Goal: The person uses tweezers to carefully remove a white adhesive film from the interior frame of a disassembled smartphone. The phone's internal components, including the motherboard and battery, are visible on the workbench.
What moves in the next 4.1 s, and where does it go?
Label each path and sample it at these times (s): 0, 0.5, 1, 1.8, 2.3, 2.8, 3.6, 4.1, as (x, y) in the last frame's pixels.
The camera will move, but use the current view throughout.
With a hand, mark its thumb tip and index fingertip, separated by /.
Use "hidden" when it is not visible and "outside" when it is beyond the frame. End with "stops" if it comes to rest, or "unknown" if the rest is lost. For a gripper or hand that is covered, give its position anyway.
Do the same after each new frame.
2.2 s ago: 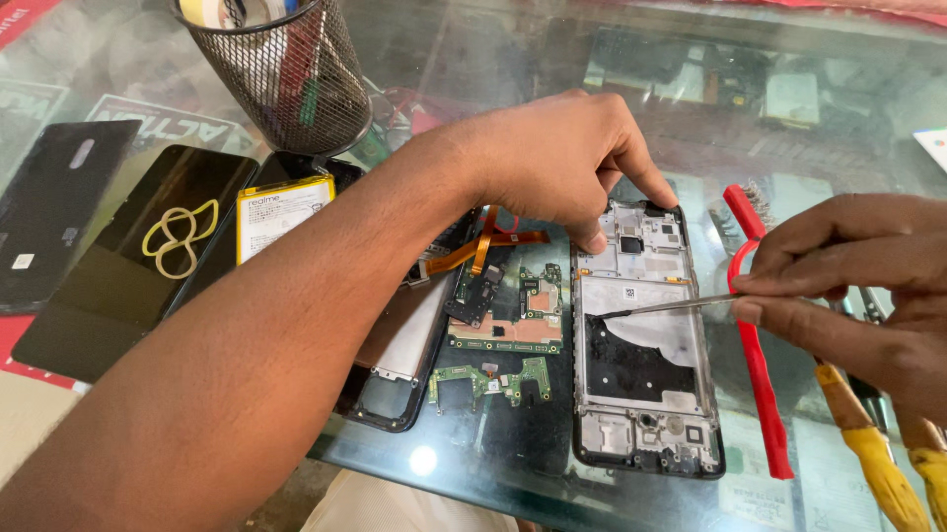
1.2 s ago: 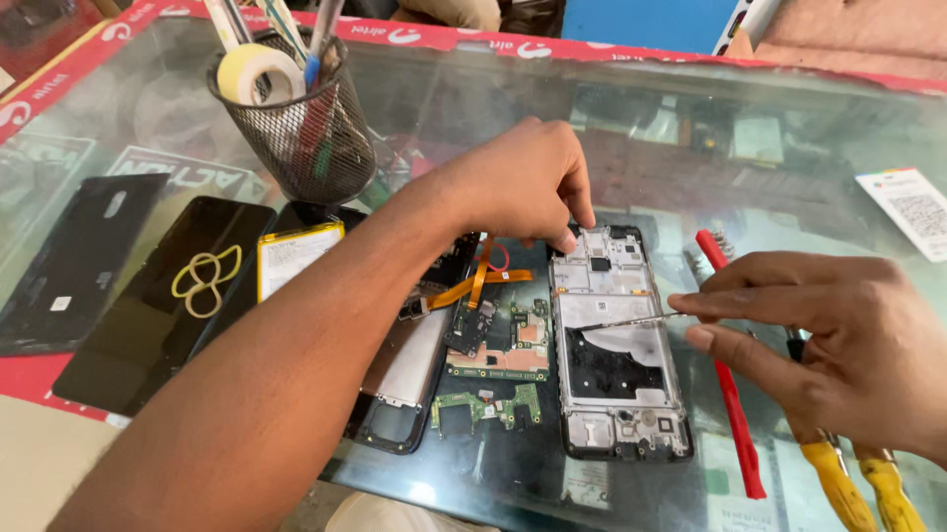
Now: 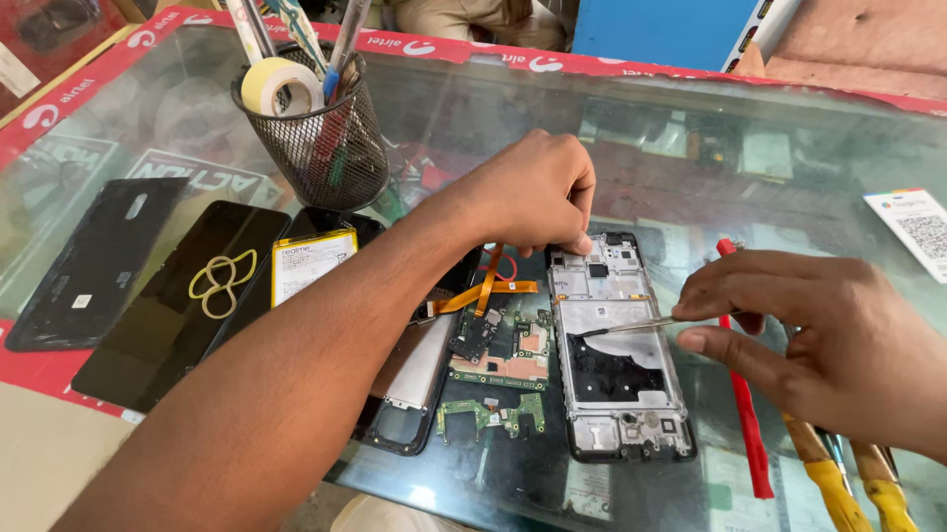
metal tweezers: (661, 322) (659, 327) (658, 332) (650, 342) (651, 339) (668, 343) stops
silver phone midframe with black film: (617, 347) (621, 345) (625, 346) (623, 354) (621, 366) (631, 363) stops
left hand: (585, 246)/(558, 236) (585, 249)/(561, 235) (587, 250)/(561, 236) (594, 252)/(563, 236) (595, 251)/(570, 243) (597, 315)/(581, 234) (602, 311)/(573, 239) (605, 315)/(582, 236)
right hand: (702, 343)/(691, 313) (751, 362)/(698, 322) (741, 375)/(684, 313) (734, 368)/(677, 332) (725, 361)/(671, 332) (720, 345)/(692, 327) (736, 354)/(694, 331) (726, 363)/(694, 340)

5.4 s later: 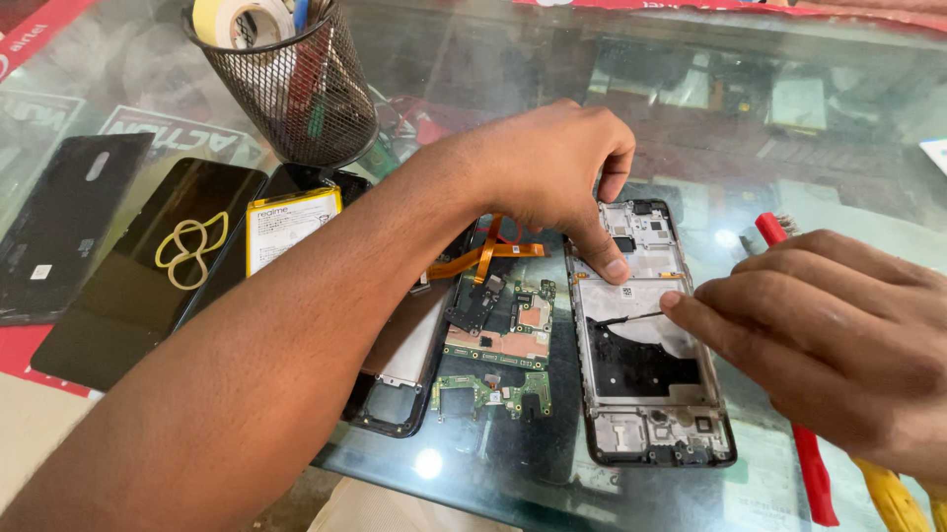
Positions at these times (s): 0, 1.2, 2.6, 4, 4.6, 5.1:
metal tweezers: (651, 315) (664, 320) (655, 319) (681, 310) (672, 318) (672, 322)
left hand: (609, 287)/(589, 199) (607, 283)/(584, 198) (611, 283)/(586, 201) (608, 283)/(583, 198) (607, 281)/(581, 197) (581, 312)/(608, 195)
right hand: (738, 368)/(683, 306) (688, 342)/(691, 304) (736, 351)/(676, 307) (773, 341)/(717, 295) (765, 370)/(710, 311) (685, 337)/(705, 322)

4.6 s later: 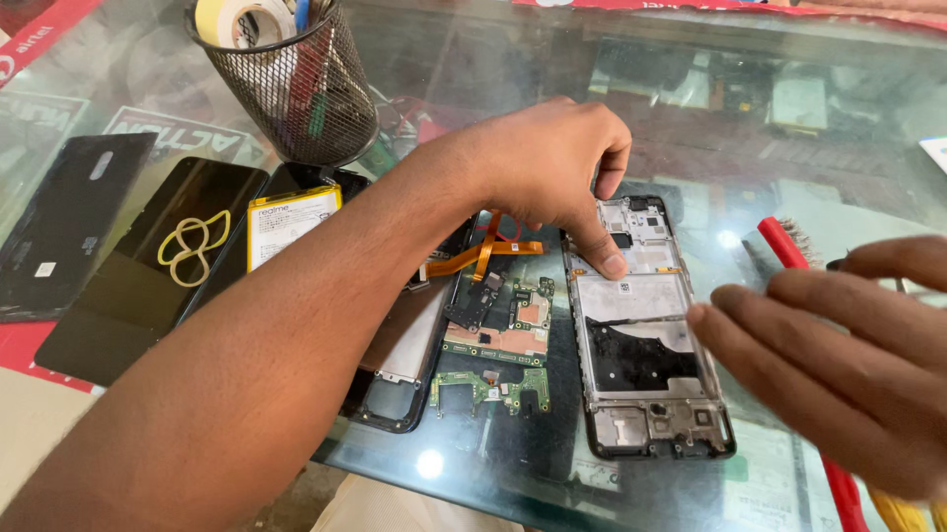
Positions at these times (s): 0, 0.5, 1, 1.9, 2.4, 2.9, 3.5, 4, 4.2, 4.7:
silver phone midframe with black film: (644, 327) (643, 325) (634, 328) (643, 325) (650, 326) (654, 323) (619, 329) (641, 327) (647, 326) (656, 327)
left hand: (607, 281)/(582, 197) (582, 312)/(609, 195) (565, 315)/(608, 192) (568, 305)/(628, 195) (572, 307)/(640, 192) (578, 308)/(647, 186) (556, 300)/(631, 202) (580, 307)/(638, 194) (580, 309)/(629, 192) (587, 312)/(637, 191)
right hand: (767, 370)/(711, 311) (686, 337)/(706, 322) (691, 347)/(715, 346) (695, 333)/(704, 324) (706, 331)/(712, 330) (707, 331)/(712, 333) (729, 339)/(687, 311) (722, 325)/(692, 298) (737, 318)/(699, 289) (700, 311)/(682, 284)

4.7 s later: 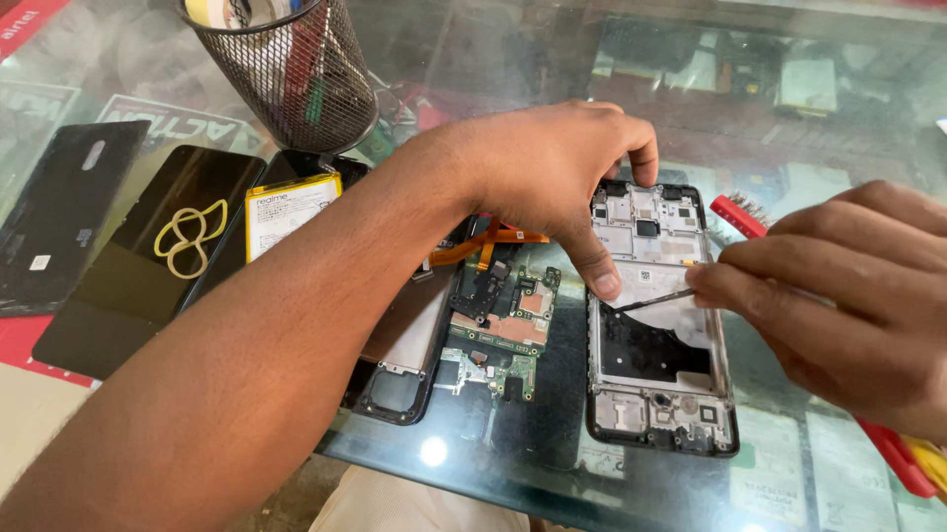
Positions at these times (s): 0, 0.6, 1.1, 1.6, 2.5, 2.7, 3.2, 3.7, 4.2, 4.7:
metal tweezers: (681, 294) (678, 296) (671, 273) (658, 277) (673, 251) (677, 250) (686, 260) (685, 243) (679, 254) (682, 255)
silver phone midframe with black film: (658, 313) (657, 312) (646, 287) (623, 295) (627, 261) (639, 262) (647, 265) (652, 265) (660, 266) (660, 268)
left hand: (589, 299)/(640, 176) (586, 300)/(629, 175) (585, 278)/(612, 167) (557, 271)/(612, 172) (560, 242)/(589, 151) (569, 245)/(598, 158) (570, 249)/(597, 153) (580, 252)/(607, 150) (589, 257)/(626, 142) (583, 251)/(643, 142)
right hand: (703, 297)/(686, 270) (704, 303)/(710, 282) (757, 295)/(696, 251) (686, 282)/(687, 267) (705, 274)/(706, 243) (728, 260)/(704, 233) (747, 257)/(720, 247) (716, 243)/(719, 228) (714, 258)/(712, 250) (699, 264)/(715, 248)

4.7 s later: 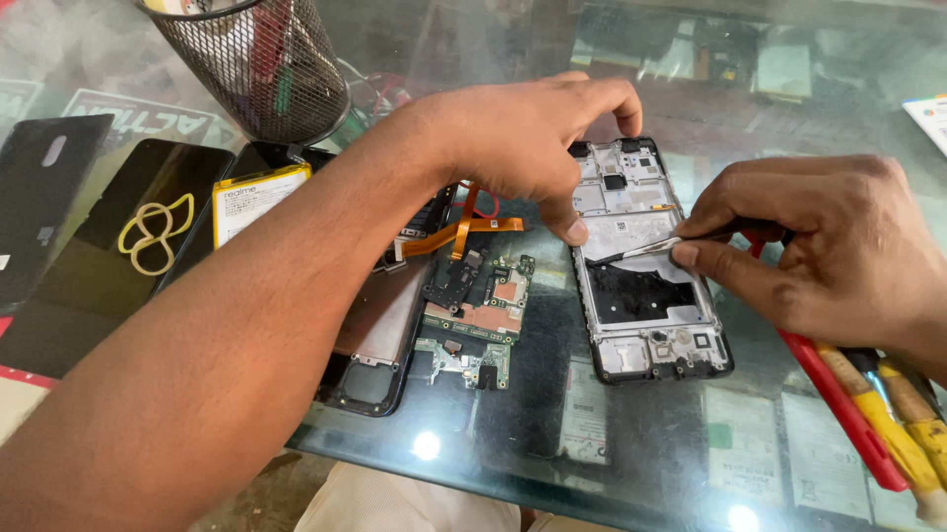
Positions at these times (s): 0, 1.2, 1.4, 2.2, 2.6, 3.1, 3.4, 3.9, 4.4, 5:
metal tweezers: (664, 244) (651, 260) (660, 285) (652, 252) (649, 257) (654, 290) (652, 256) (649, 259) (658, 261) (693, 256)
silver phone midframe with black film: (644, 257) (654, 269) (659, 269) (658, 266) (656, 269) stops
left hand: (567, 242)/(625, 131) (568, 270)/(656, 143) (572, 270)/(663, 144) (568, 266)/(654, 141) (571, 257)/(652, 138) (575, 258)/(660, 133) (567, 258)/(657, 139) (563, 250)/(642, 143) (567, 259)/(655, 147) (570, 265)/(659, 151)
right hand: (681, 252)/(697, 236) (660, 264)/(690, 248) (668, 280)/(688, 270) (663, 257)/(689, 236) (670, 255)/(677, 240) (673, 282)/(678, 266) (687, 254)/(684, 237) (688, 262)/(673, 242) (687, 265)/(682, 244) (777, 200)/(752, 178)

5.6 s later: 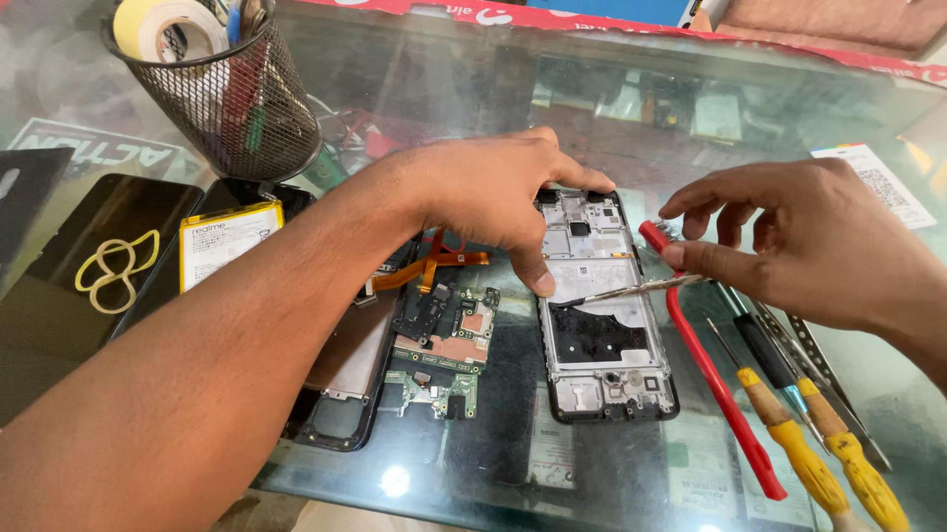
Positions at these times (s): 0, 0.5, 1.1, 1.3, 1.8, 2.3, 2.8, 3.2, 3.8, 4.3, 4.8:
metal tweezers: (648, 287) (648, 287) (648, 287) (606, 292) (618, 292) (621, 294) (637, 295) (625, 295) (614, 297) (619, 290) (613, 299)
red wire brush: (701, 359) (716, 293) (663, 161) (680, 164) stops
left hand: (529, 300)/(609, 192) (528, 298)/(606, 194) (518, 297)/(599, 200) (520, 298)/(603, 197) (525, 299)/(603, 196) (524, 299)/(606, 197) (524, 303)/(602, 197) (522, 305)/(576, 214) (528, 298)/(533, 289) (529, 289)/(542, 291) (531, 298)/(541, 282)
right hand: (680, 260)/(687, 219) (697, 225)/(723, 194) (671, 205)/(677, 191) (642, 277)/(635, 255) (666, 301)/(640, 277) (681, 297)/(652, 280) (643, 312)/(641, 284) (642, 298)/(641, 283) (638, 297)/(642, 290) (650, 292)/(645, 278) (644, 301)/(647, 286)

